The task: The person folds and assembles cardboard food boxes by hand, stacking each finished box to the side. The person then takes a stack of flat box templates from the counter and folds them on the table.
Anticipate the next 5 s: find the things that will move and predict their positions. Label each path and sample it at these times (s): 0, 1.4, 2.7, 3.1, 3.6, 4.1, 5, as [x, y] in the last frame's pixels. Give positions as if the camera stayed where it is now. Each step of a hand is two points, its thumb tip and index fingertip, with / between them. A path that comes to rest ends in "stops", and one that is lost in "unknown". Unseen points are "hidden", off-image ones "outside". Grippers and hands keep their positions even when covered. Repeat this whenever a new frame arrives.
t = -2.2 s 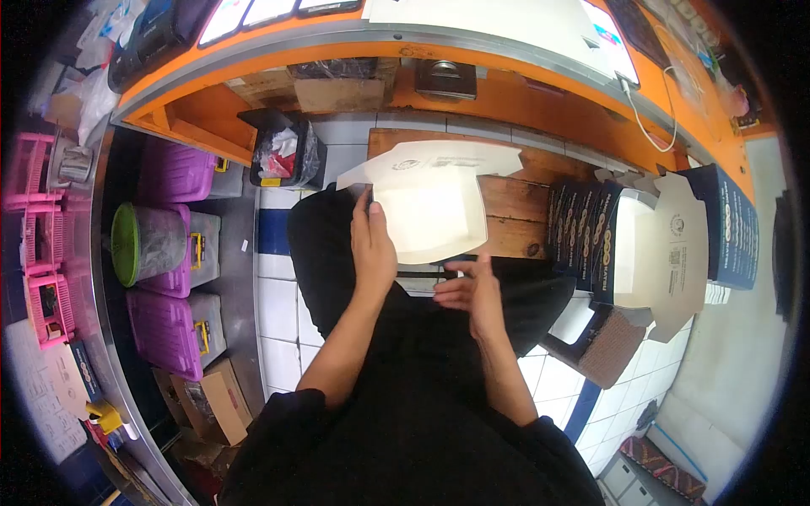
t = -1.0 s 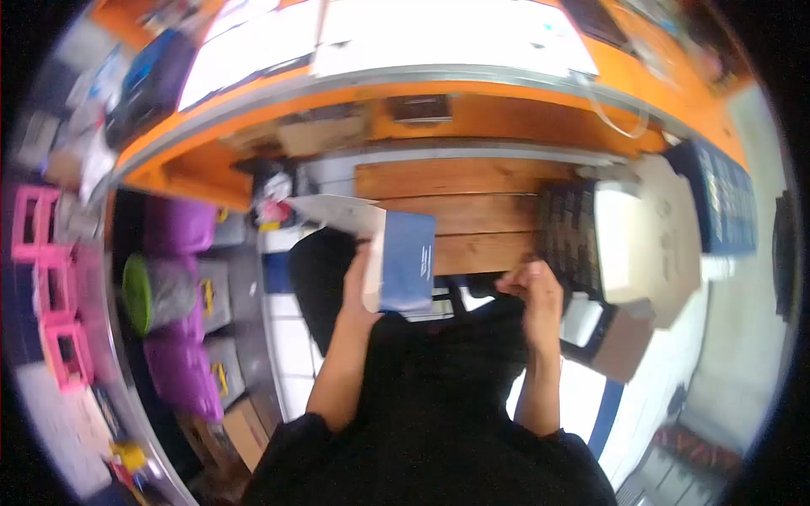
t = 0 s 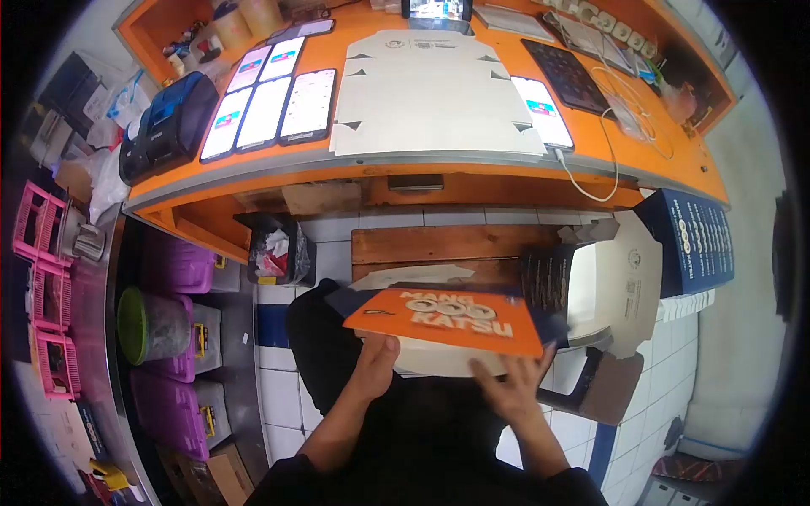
blue and orange cardboard food box: [449, 331] [441, 346] [419, 351] [423, 301] [415, 306] [414, 309] [413, 317]
left hand: [396, 333]/[397, 306] [400, 347]/[388, 326] [367, 342]/[379, 334] [380, 302]/[378, 293] [377, 306]/[373, 295] [371, 302]/[373, 294] [376, 307]/[368, 297]
right hand: [486, 372]/[474, 363] [474, 362]/[483, 357] [467, 337]/[466, 315] [465, 287]/[465, 278] [452, 292]/[449, 289] [454, 291]/[450, 282] [450, 296]/[444, 293]

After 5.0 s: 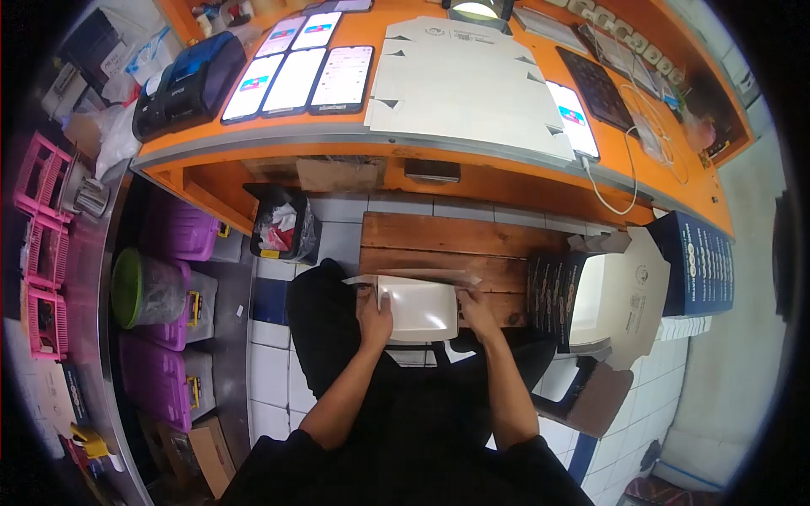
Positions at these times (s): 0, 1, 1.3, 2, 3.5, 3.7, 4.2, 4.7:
blue and orange cardboard food box: [419, 306] [425, 305] [424, 304] [422, 309] [424, 306] [410, 296] [423, 323] [429, 326]
left hand: [383, 292]/[376, 280] [386, 295]/[388, 292] [382, 297]/[389, 297] [384, 300]/[384, 294] [385, 295]/[384, 293] [373, 292]/[387, 295] [430, 311]/[431, 319] [437, 315]/[435, 324]
right hand: [458, 289]/[452, 285] [462, 292]/[460, 285] [463, 292]/[462, 284] [462, 294]/[457, 287] [468, 290]/[462, 289] [445, 333]/[463, 293] [433, 365]/[442, 303] [436, 368]/[452, 306]

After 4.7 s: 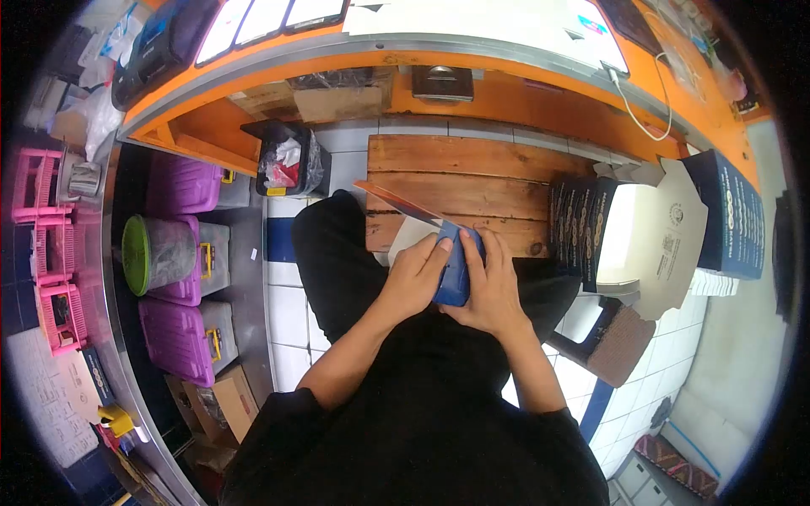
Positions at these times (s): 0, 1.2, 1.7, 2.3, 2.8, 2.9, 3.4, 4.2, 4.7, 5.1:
blue and orange cardboard food box: [464, 269] [460, 290] [463, 282] [449, 249] hidden hidden hidden hidden hidden hidden
blue and orange cardboard food box: [439, 256] [439, 235] [446, 238] [448, 223] [437, 231] [437, 226] [439, 225] [436, 211] [436, 211] hidden
blue and orange cardboard food box: [643, 238] [643, 238] [643, 238] [643, 238] [643, 238] [643, 238] [643, 238] [472, 266] [464, 314] [436, 223]
left hand: [447, 242]/[446, 253] [363, 235]/[391, 238] [372, 231]/[395, 239] [419, 227]/[409, 233] [405, 230]/[397, 219] [402, 227]/[398, 218] [399, 226]/[389, 228] [409, 256]/[395, 219] [412, 299]/[411, 280] [390, 228]/[389, 222]
right hand: [449, 304]/[465, 232] [513, 258]/[493, 246] [509, 257]/[490, 249] [480, 233]/[482, 234] [472, 244]/[482, 222] [471, 241]/[477, 222] [548, 255]/[575, 243] [470, 325]/[468, 305] [523, 308]/[519, 289] [485, 215]/[483, 202]

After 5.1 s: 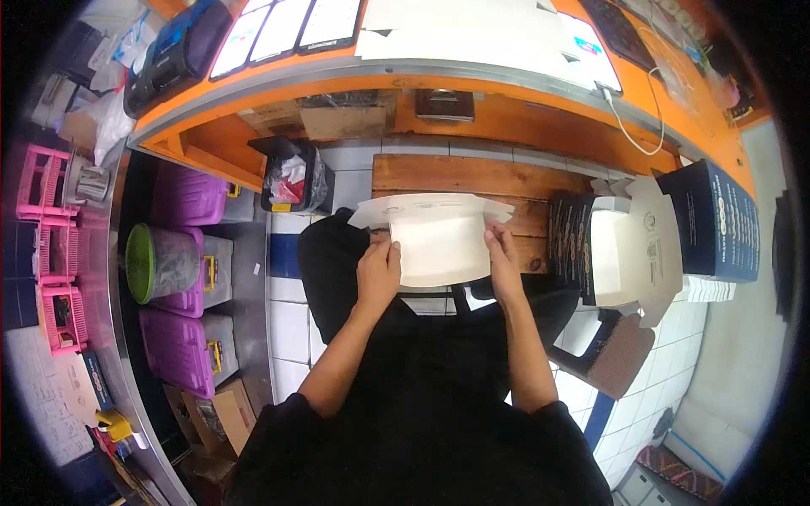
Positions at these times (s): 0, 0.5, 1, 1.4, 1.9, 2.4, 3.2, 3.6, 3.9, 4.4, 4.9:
left hand: [396, 245]/[394, 239] [387, 241]/[398, 241] [399, 253]/[385, 234] [395, 254]/[389, 233] [402, 249]/[392, 231] [392, 244]/[390, 233] [393, 237]/[388, 220] [389, 231]/[391, 221] stops
right hand: [486, 232]/[484, 220] [481, 232]/[476, 227] [479, 233]/[474, 223] [481, 233]/[476, 224] [480, 232]/[476, 222] [477, 226]/[469, 227] [481, 225]/[478, 218] [479, 226]/[473, 221] [477, 221]/[470, 226] [484, 216]/[476, 220] [481, 218]/[477, 223]

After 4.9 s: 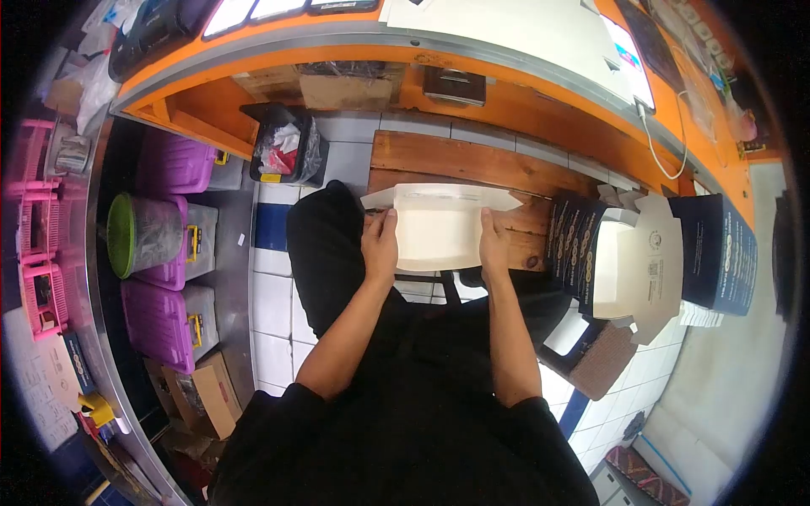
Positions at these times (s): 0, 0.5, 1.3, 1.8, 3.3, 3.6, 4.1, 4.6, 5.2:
blue and orange cardboard food box: hidden hidden [474, 285] [460, 314] hidden hidden hidden hidden hidden
blue and orange cardboard food box: [438, 228] [417, 232] [443, 251] [451, 242] [455, 226] [454, 213] stops
blue and orange cardboard food box: [630, 268] [630, 268] [630, 268] [630, 268] [630, 268] [630, 268] [657, 275] [475, 288] [486, 297]
left hand: [391, 213]/[391, 209] [377, 223]/[390, 222] [448, 254]/[454, 265] [355, 239]/[400, 253] [389, 214]/[408, 210] [412, 211]/[405, 198] [411, 237]/[406, 234] [399, 239]/[413, 225] [432, 270]/[428, 261]
right hand: [485, 211]/[479, 214] [454, 290]/[477, 233] [456, 311]/[471, 250] [500, 287]/[504, 251] [480, 280]/[500, 229] [499, 274]/[518, 231] [606, 303]/[609, 289] [510, 348]/[556, 314] [538, 286]/[536, 269]

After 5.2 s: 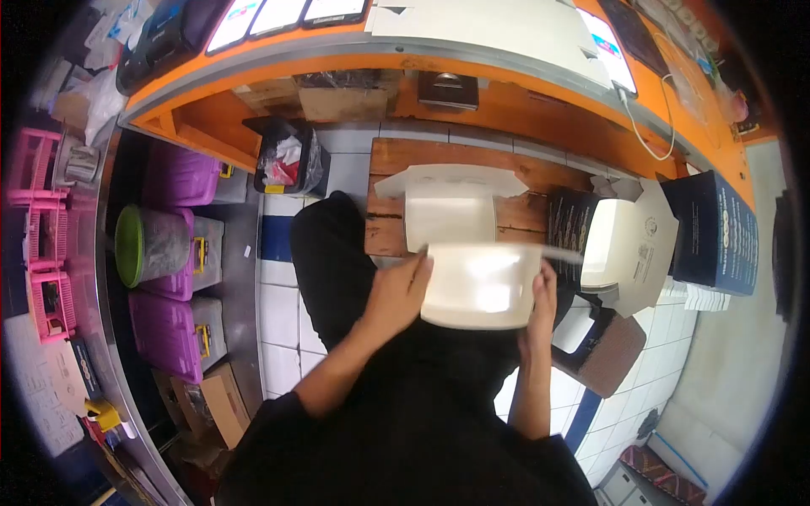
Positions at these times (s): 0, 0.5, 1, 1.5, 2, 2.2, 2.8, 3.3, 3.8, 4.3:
blue and orange cardboard food box: [481, 285] [450, 216] [451, 217] [457, 217] [458, 215] [458, 217] [466, 202] stops
blue and orange cardboard food box: [620, 244] [620, 244] [620, 244] [620, 244] [620, 244] [620, 244] [621, 241] [560, 256] [485, 284] [477, 312]
left hand: [429, 264]/[426, 256] [404, 210]/[404, 211] [390, 207]/[401, 202] [402, 206]/[403, 201] [403, 206]/[405, 203] [404, 205]/[404, 204] [401, 228]/[398, 221] [489, 272]/[476, 228] [417, 273]/[418, 251] [430, 289]/[428, 266]
right hand: [536, 276]/[534, 261] [500, 204]/[491, 206] [499, 204]/[492, 199] [495, 200]/[495, 206] [497, 201]/[491, 204] [497, 199]/[490, 203] [585, 248]/[601, 242] [539, 282]/[544, 259] [550, 300]/[542, 276] [535, 317]/[525, 301]

